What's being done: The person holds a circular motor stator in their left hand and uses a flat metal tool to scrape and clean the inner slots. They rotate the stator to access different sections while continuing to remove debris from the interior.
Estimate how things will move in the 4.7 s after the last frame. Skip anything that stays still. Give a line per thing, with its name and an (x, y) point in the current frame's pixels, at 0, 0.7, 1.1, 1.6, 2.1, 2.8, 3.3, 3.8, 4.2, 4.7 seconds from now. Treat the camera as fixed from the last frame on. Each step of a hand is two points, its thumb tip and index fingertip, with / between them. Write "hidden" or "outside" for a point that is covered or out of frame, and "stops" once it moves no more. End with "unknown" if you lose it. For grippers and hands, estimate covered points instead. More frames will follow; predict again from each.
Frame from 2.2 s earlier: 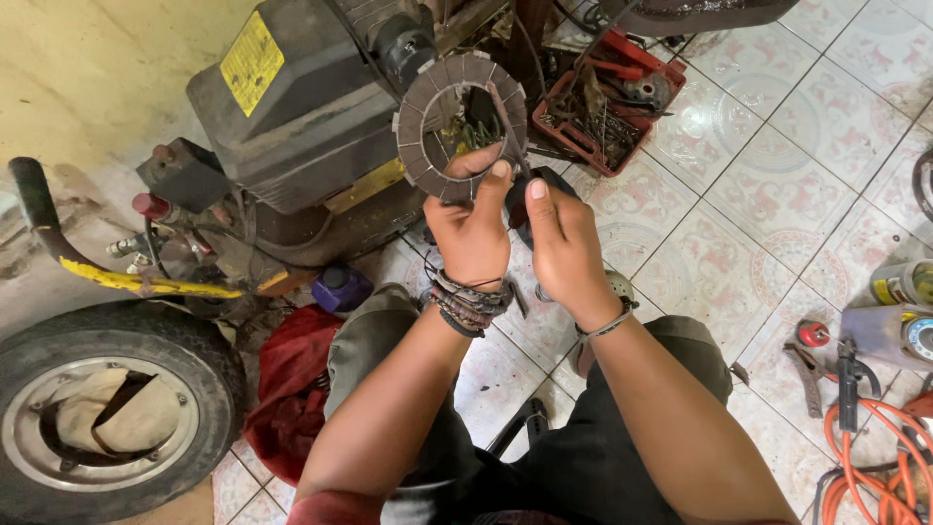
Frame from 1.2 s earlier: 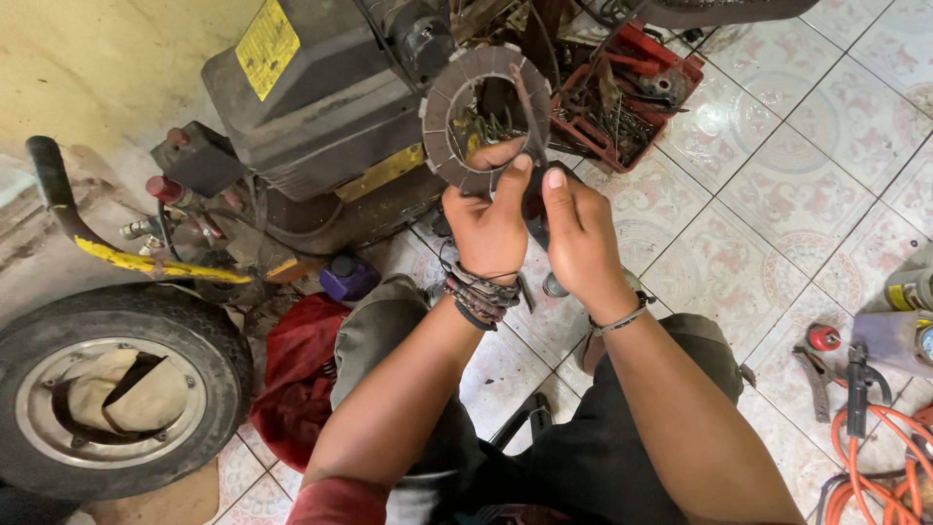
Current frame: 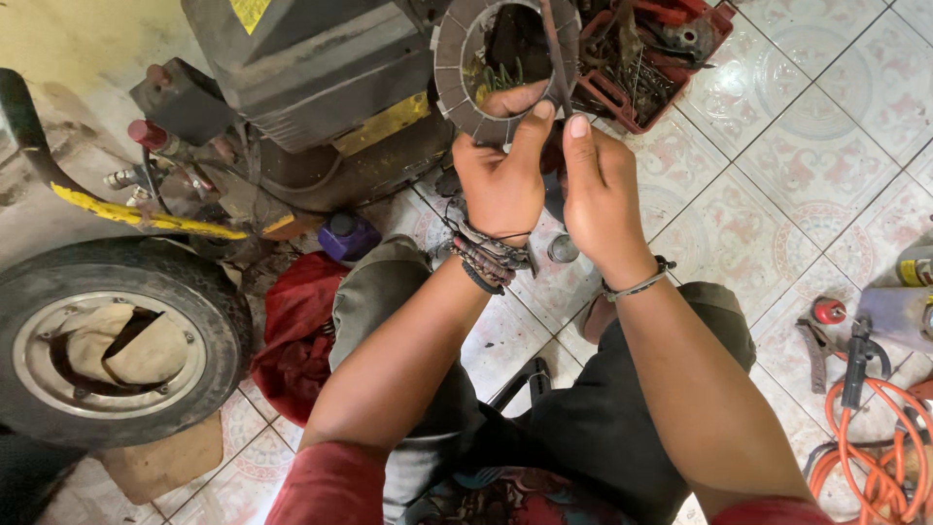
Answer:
ring-shaped segmented metal disc (stator): (506, 66) (526, 72) (526, 68) (524, 72) (525, 71) (530, 73) (536, 76) (528, 78) (490, 58) (489, 55)
thin flat metal scraper blade: (558, 58) (574, 58) (575, 57) (572, 59) (572, 61) (577, 62) (582, 63) (577, 60) (547, 65) (545, 68)
left hand: (541, 105)/(548, 95) (556, 115)/(564, 102) (556, 113)/(565, 103) (555, 117)/(564, 104) (555, 114)/(564, 101) (558, 117)/(567, 104) (562, 120)/(571, 107) (558, 120)/(567, 108) (531, 100)/(538, 86) (528, 100)/(534, 88)
right hand: (580, 120)/(575, 180) (591, 119)/(585, 175) (592, 118)/(585, 176) (593, 121)/(583, 181) (592, 120)/(583, 179) (593, 121)/(589, 175) (597, 120)/(594, 174) (594, 119)/(587, 173) (577, 130)/(574, 190) (575, 130)/(575, 191)

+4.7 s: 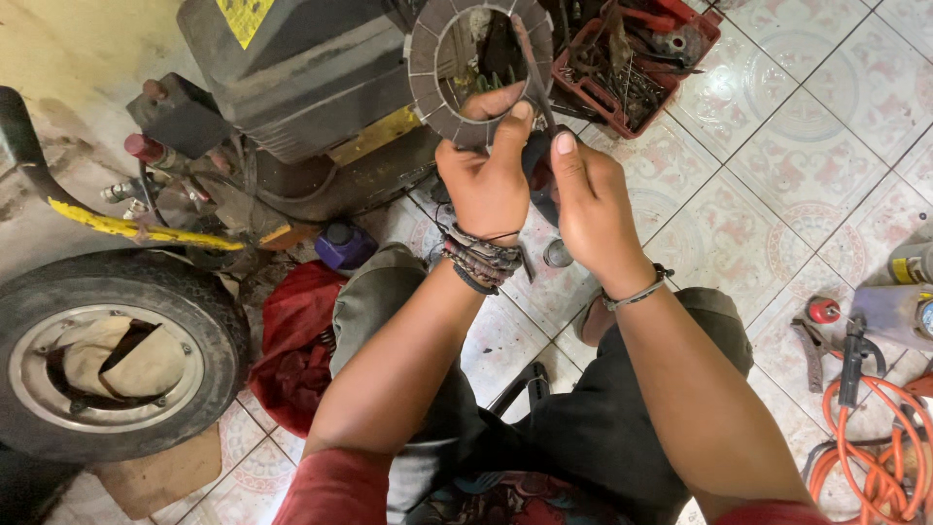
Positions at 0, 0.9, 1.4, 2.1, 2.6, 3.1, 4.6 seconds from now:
ring-shaped segmented metal disc (stator): (480, 66) (521, 88) (502, 81) (521, 86) (524, 87) (509, 82) (484, 74)
thin flat metal scraper blade: (535, 77) (565, 67) (550, 69) (563, 63) (565, 59) (553, 64) (533, 78)
left hand: (519, 108)/(525, 97) (553, 124)/(549, 117) (536, 121)/(543, 109) (554, 124)/(549, 117) (556, 125)/(554, 120) (549, 126)/(543, 120) (526, 116)/(521, 105)
right hand: (565, 137)/(568, 196) (594, 116)/(575, 183) (574, 132)/(572, 187) (594, 117)/(572, 183) (593, 119)/(571, 185) (585, 120)/(564, 189) (568, 135)/(557, 203)

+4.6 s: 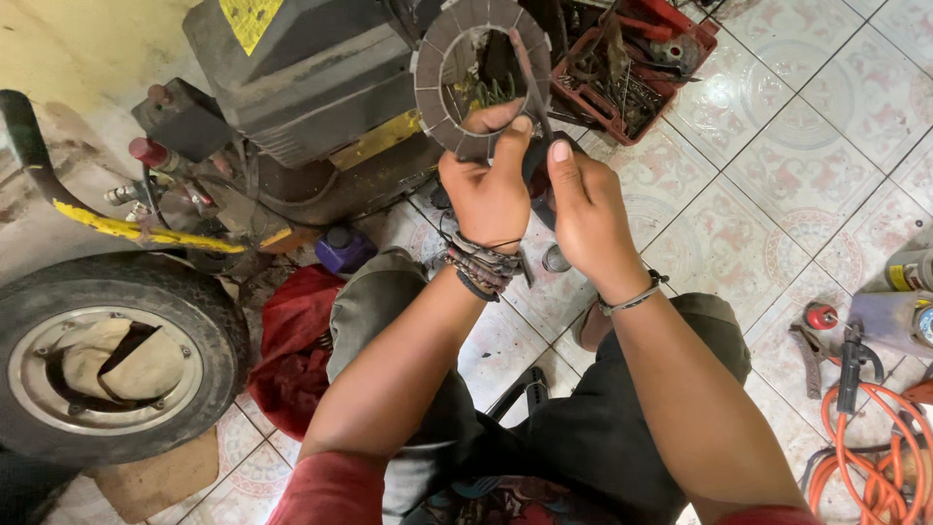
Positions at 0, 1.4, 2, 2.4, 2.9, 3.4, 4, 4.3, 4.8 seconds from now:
ring-shaped segmented metal disc (stator): (483, 82) (522, 102) (531, 104) (493, 85) (474, 77) (467, 74) (470, 77) (527, 97) (527, 96)
thin flat metal scraper blade: (531, 86) (561, 71) (568, 71) (539, 84) (530, 93) (525, 95) (528, 93) (568, 73) (566, 73)
left hand: (523, 123)/(519, 113) (551, 142)/(548, 133) (558, 141)/(556, 134) (535, 127)/(528, 123) (516, 118)/(518, 111) (506, 115)/(514, 103) (516, 116)/(512, 111) (553, 141)/(552, 133) (549, 141)/(557, 132)
right hand: (565, 141)/(554, 208) (588, 126)/(568, 196) (593, 129)/(571, 193) (570, 140)/(555, 207) (565, 146)/(551, 211) (553, 153)/(565, 206) (562, 147)/(552, 211) (591, 131)/(566, 194) (581, 136)/(581, 186)

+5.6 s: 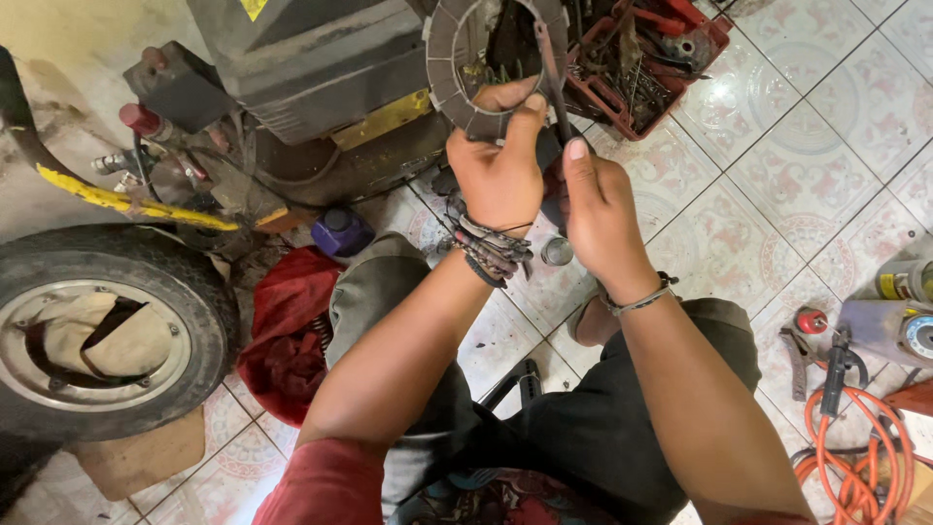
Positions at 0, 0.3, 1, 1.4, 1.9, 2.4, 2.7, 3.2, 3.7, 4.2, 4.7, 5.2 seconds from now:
ring-shaped segmented metal disc (stator): (496, 55) (547, 81) (500, 60) (523, 69) (521, 71) (513, 67) (544, 86) (552, 88) (546, 86) (517, 66) (518, 67) (531, 73)
thin flat metal scraper blade: (554, 83) (590, 63) (555, 77) (571, 75) (570, 73) (566, 76) (591, 71) (600, 69) (592, 71) (567, 81) (567, 77) (578, 75)
left hand: (532, 100)/(538, 88) (570, 126)/(572, 120) (535, 106)/(544, 96) (549, 115)/(561, 103) (550, 116)/(561, 103) (548, 111)/(557, 103) (558, 123)/(567, 114) (574, 134)/(584, 125) (567, 132)/(580, 124) (549, 110)/(559, 101) (548, 113)/(557, 103) (556, 119)/(565, 110)
right hand: (577, 143)/(584, 197) (609, 115)/(585, 179) (578, 140)/(586, 197) (589, 135)/(587, 192) (587, 135)/(588, 189) (585, 137)/(585, 191) (599, 122)/(567, 164) (608, 121)/(596, 174) (600, 130)/(577, 178) (583, 147)/(572, 197) (582, 144)/(573, 195) (590, 137)/(577, 188)

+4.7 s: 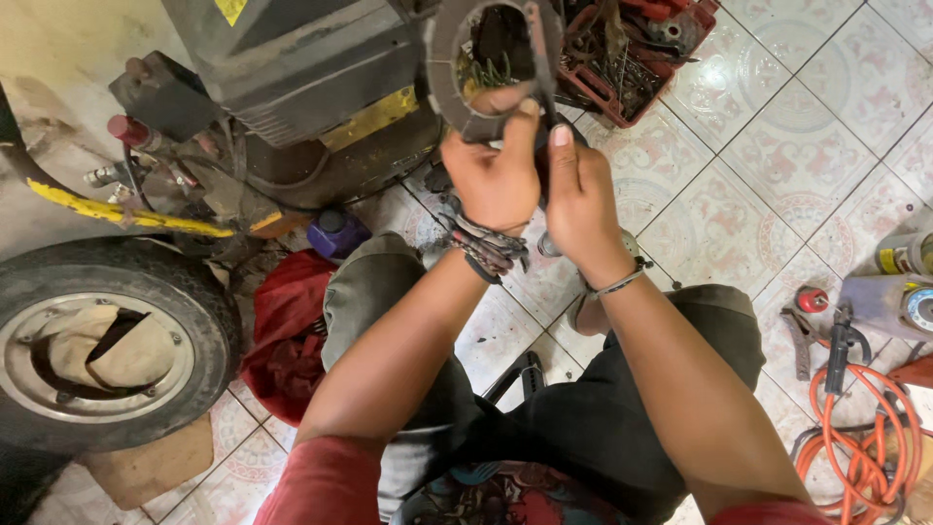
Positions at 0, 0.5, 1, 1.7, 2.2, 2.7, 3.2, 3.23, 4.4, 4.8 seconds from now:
ring-shaped segmented metal disc (stator): (493, 58) (506, 63) (455, 46) (462, 46) (437, 42) (459, 50) (438, 46) (452, 50) (409, 7) (525, 36)
thin flat metal scraper blade: (542, 66) (553, 63) (522, 82) (526, 71) (511, 89) (518, 70) (509, 79) (512, 71) (552, 71) (543, 70)
left hand: (525, 102)/(533, 92) (534, 108)/(542, 99) (494, 84)/(502, 76) (503, 82)/(510, 72) (480, 78)/(482, 65) (498, 89)/(504, 77) (483, 81)/(490, 71) (488, 85)/(495, 74) (454, 49)/(458, 36) (522, 78)/(521, 82)
right hand: (561, 132)/(557, 183) (568, 124)/(560, 176) (545, 144)/(559, 196) (549, 134)/(555, 185) (538, 148)/(546, 199) (542, 132)/(552, 185) (538, 139)/(550, 191) (539, 136)/(550, 188) (585, 136)/(550, 191) (588, 131)/(568, 172)

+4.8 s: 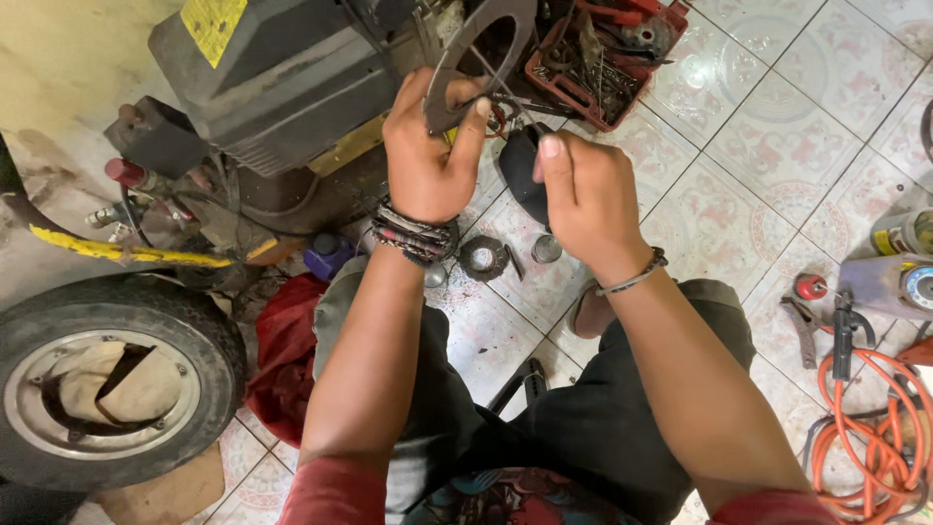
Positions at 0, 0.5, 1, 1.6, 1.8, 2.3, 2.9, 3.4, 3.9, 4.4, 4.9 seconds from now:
ring-shaped segmented metal disc (stator): (480, 58) (453, 49) (439, 53) (432, 56) (450, 66) (343, 44) (383, 48) (407, 60) (365, 55) (390, 45) (412, 41)
thin flat metal scraper blade: (504, 88) (520, 83) (510, 80) (499, 94) (504, 82) (459, 135) (483, 111) (482, 95) (470, 118) (501, 94) (522, 95)
left hand: (480, 97)/(482, 100) (482, 95)/(487, 90) (480, 97)/(481, 88) (475, 96)/(477, 84) (490, 108)/(493, 97) (398, 74)/(402, 64) (434, 83)/(436, 69) (455, 95)/(455, 84) (419, 86)/(422, 71) (432, 85)/(438, 73) (440, 88)/(445, 82)
right hand: (551, 141)/(540, 181) (558, 131)/(542, 185) (544, 133)/(524, 188) (532, 143)/(517, 199) (533, 135)/(544, 188) (502, 177)/(501, 232) (522, 156)/(512, 209) (521, 145)/(508, 200) (510, 164)/(503, 221) (539, 144)/(520, 198) (561, 142)/(543, 194)

